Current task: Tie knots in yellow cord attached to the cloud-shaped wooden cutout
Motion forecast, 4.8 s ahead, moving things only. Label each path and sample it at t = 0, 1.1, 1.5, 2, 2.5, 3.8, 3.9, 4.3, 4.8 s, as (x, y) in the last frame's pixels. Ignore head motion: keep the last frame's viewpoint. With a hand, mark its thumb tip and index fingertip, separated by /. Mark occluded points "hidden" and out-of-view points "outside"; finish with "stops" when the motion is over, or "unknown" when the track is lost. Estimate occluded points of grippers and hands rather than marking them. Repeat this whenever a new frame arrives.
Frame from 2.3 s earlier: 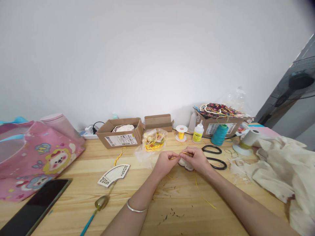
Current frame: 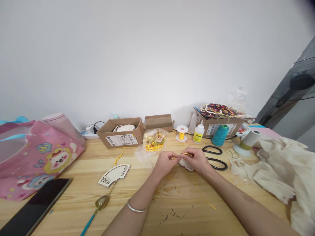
right hand: (181, 155)/(180, 157) (181, 155)/(181, 157) (182, 154)/(182, 157) (184, 150)/(179, 152) (181, 155)/(176, 151) (181, 156)/(181, 156) stops

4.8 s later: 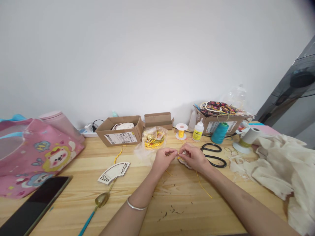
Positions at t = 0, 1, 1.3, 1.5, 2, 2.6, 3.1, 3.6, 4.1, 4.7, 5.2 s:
left hand: (178, 152)/(179, 151) (178, 152)/(177, 147) (178, 152)/(177, 147) (178, 153)/(177, 147) (177, 153)/(178, 147) (179, 153)/(179, 148) (178, 153)/(178, 147) (176, 153)/(177, 147) (177, 153)/(178, 147) (180, 156)/(182, 156) (181, 156)/(180, 160)
right hand: (180, 154)/(181, 154) (180, 154)/(180, 154) (179, 154)/(178, 153) (180, 154)/(180, 153) (180, 154)/(180, 155) (182, 153)/(181, 154) (185, 153)/(184, 151) (196, 138)/(191, 142) (179, 153)/(178, 154) stops

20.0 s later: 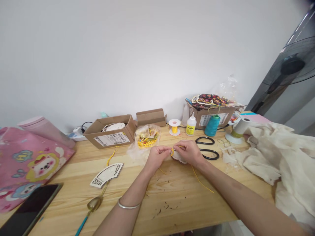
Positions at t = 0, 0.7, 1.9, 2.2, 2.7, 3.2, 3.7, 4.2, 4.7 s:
right hand: (175, 146)/(173, 149) (174, 148)/(173, 150) (179, 146)/(173, 146) (175, 150)/(169, 147) (172, 151)/(168, 146) stops

